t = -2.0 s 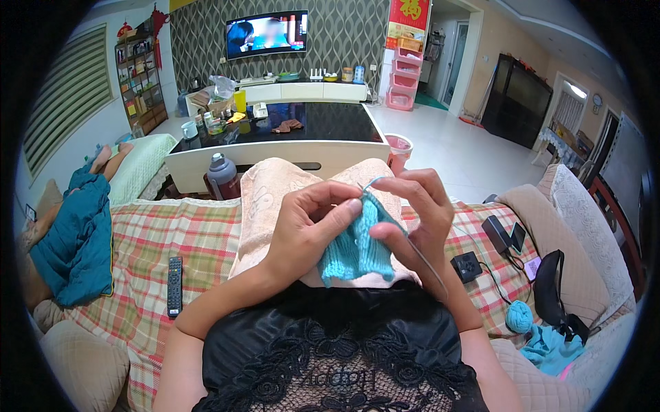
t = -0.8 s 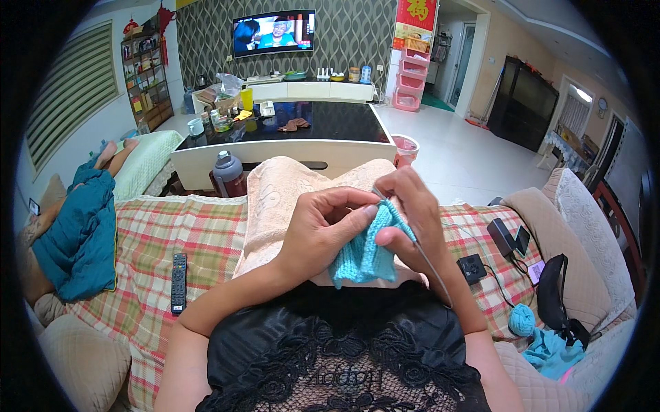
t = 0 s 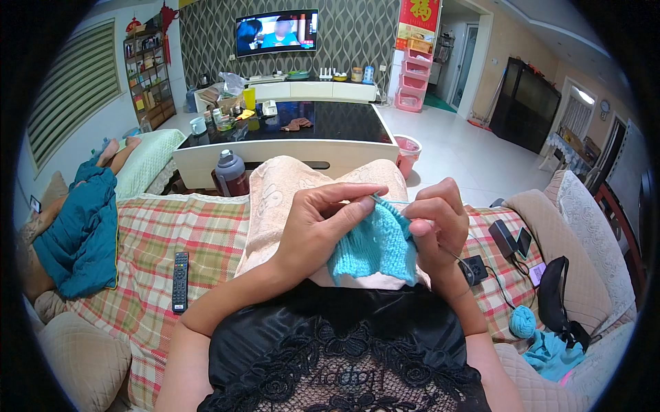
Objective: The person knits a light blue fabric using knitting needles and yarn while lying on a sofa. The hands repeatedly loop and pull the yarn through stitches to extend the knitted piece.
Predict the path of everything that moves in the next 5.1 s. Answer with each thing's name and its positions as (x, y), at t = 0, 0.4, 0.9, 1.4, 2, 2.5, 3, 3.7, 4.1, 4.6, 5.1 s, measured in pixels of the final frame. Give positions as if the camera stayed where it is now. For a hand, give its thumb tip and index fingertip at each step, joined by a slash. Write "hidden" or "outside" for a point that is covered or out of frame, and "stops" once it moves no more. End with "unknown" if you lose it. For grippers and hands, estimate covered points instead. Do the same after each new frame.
right hand: (405, 223)/(409, 213) (402, 214)/(410, 208) (407, 216)/(413, 209) (402, 230)/(413, 219) (369, 252)/(386, 194) (410, 219)/(406, 212) (395, 221)/(410, 209) (403, 220)/(401, 210) (399, 224)/(408, 218) (373, 252)/(391, 195) (409, 218)/(405, 211)

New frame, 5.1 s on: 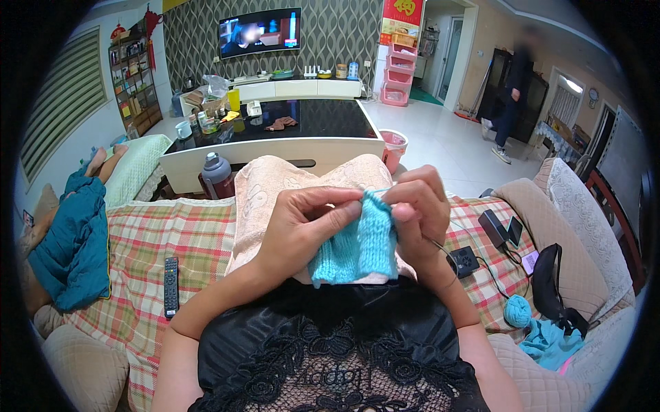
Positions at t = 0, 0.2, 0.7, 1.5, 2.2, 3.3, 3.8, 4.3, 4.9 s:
light blue knitting on needles: (360, 244) (358, 239) (352, 245) (357, 239) (358, 238) (354, 237) (357, 233) (342, 243) (345, 264)
left hand: (353, 207)/(362, 198) (348, 199)/(358, 185) (352, 209)/(359, 199) (345, 198)/(355, 185) (344, 197)/(351, 186) (347, 199)/(352, 187) (350, 197)/(362, 185) (354, 202)/(359, 206) (348, 206)/(351, 215)
right hand: (387, 211)/(384, 204) (385, 216)/(392, 207) (357, 241)/(371, 184) (383, 215)/(391, 207) (383, 217)/(383, 202) (373, 223)/(380, 192) (388, 208)/(394, 198) (350, 224)/(374, 208) (479, 174)/(467, 175)

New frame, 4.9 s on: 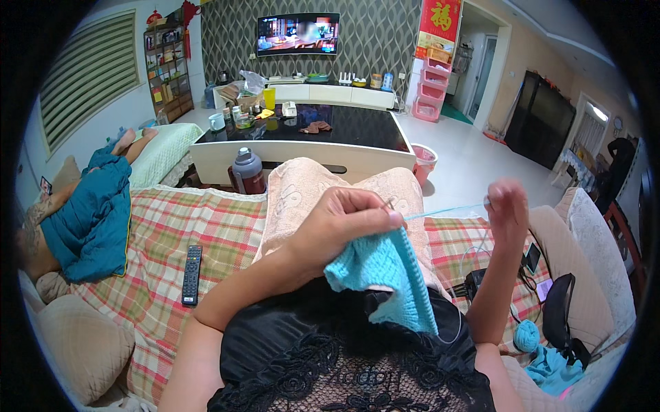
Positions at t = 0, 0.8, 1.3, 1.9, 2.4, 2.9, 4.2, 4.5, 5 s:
light blue knitting on needles: (385, 271) (391, 275) (417, 252) (417, 252) (412, 250) (414, 260) (412, 247) (411, 234) (412, 246)
left hand: (394, 217)/(395, 226) (401, 226)/(401, 234) (405, 216)/(412, 203) (397, 219)/(408, 209) (392, 212)/(399, 200) (401, 232)/(408, 219) (400, 222)/(408, 212) (396, 213)/(402, 201) (393, 214)/(403, 202)
right hand: (508, 199)/(496, 198) (409, 243)/(423, 251) (418, 226)/(435, 215) (416, 243)/(430, 220) (414, 243)/(423, 221) (393, 225)/(410, 208) (397, 226)/(423, 205) (406, 232)/(425, 203) (413, 242)/(429, 222)

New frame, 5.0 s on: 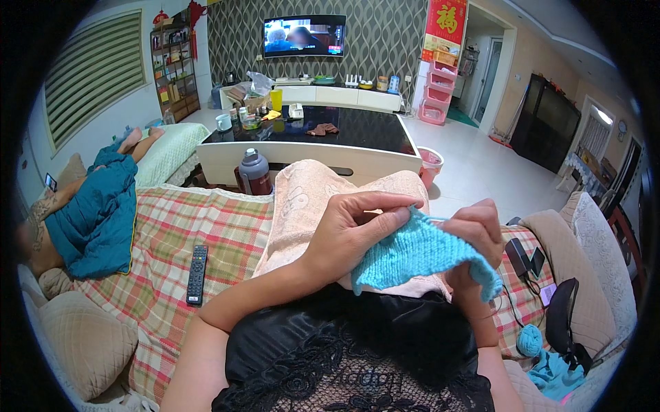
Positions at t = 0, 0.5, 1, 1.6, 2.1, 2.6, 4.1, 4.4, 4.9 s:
light blue knitting on needles: (422, 249) (419, 250) (423, 254) (422, 244) (418, 239) (417, 234) (425, 255) (418, 243) (416, 239)
left hand: (404, 217)/(415, 205) (410, 228)/(417, 218) (404, 218)/(413, 207) (401, 210)/(411, 195) (403, 211)/(409, 204) (401, 208)/(406, 194) (406, 217)/(415, 208) (398, 209)/(408, 199) (401, 212)/(408, 203)
right hand: (423, 246)/(439, 225) (400, 224)/(419, 204) (442, 255)/(436, 223) (426, 253)/(443, 223) (414, 238)/(442, 220) (418, 236)/(432, 207) (442, 246)/(438, 221) (443, 242)/(443, 226) (425, 239)/(441, 224)

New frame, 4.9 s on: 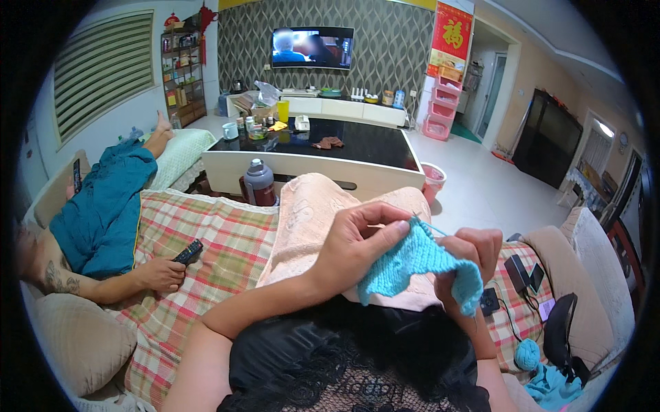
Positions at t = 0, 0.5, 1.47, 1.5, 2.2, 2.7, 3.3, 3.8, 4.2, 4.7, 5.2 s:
light blue knitting on needles: (419, 256) (416, 254) (419, 261) (417, 263) (426, 269) (423, 260) (422, 266) (415, 264) (406, 280) (399, 282) (402, 293)
left hand: (405, 230)/(412, 222) (407, 231)/(415, 219) (406, 237)/(414, 227) (408, 240)/(415, 230) (407, 245)/(417, 236) (407, 235)/(414, 227) (404, 231)/(412, 222) (406, 232)/(413, 231) (407, 235)/(412, 234) (395, 226)/(399, 229) (406, 238)/(408, 241)
right hand: (427, 256)/(443, 242) (419, 249)/(437, 225) (411, 244)/(437, 223) (408, 244)/(429, 223) (434, 260)/(438, 242) (421, 249)/(442, 238) (432, 259)/(435, 239) (408, 258)/(423, 236) (389, 298)/(389, 273) (395, 286)/(396, 289) (421, 267)/(433, 276)

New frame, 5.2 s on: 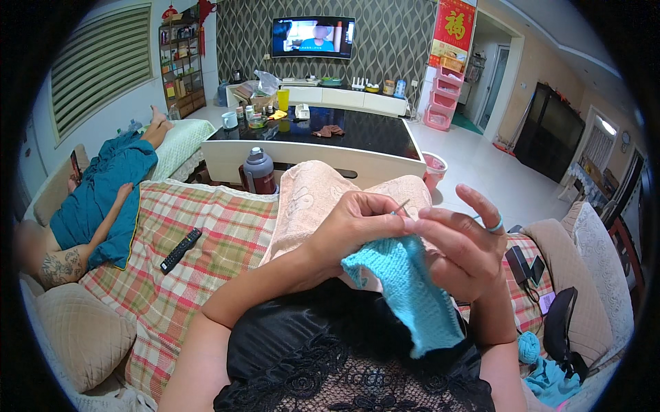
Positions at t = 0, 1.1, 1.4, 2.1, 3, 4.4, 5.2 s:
light blue knitting on needles: (405, 280) (443, 277) (460, 259) (456, 264) (438, 276) (432, 277) (434, 271)
left hand: (409, 224)/(411, 227) (411, 247)/(428, 228) (414, 240)/(420, 232) (417, 232)/(419, 227) (425, 242)/(428, 235) (422, 236)/(431, 231) (417, 235)/(427, 224)
right hand: (425, 253)/(437, 263) (425, 250)/(436, 224) (451, 241)/(474, 225) (442, 246)/(467, 228) (434, 251)/(452, 241) (426, 259)/(448, 237) (433, 258)/(456, 231)

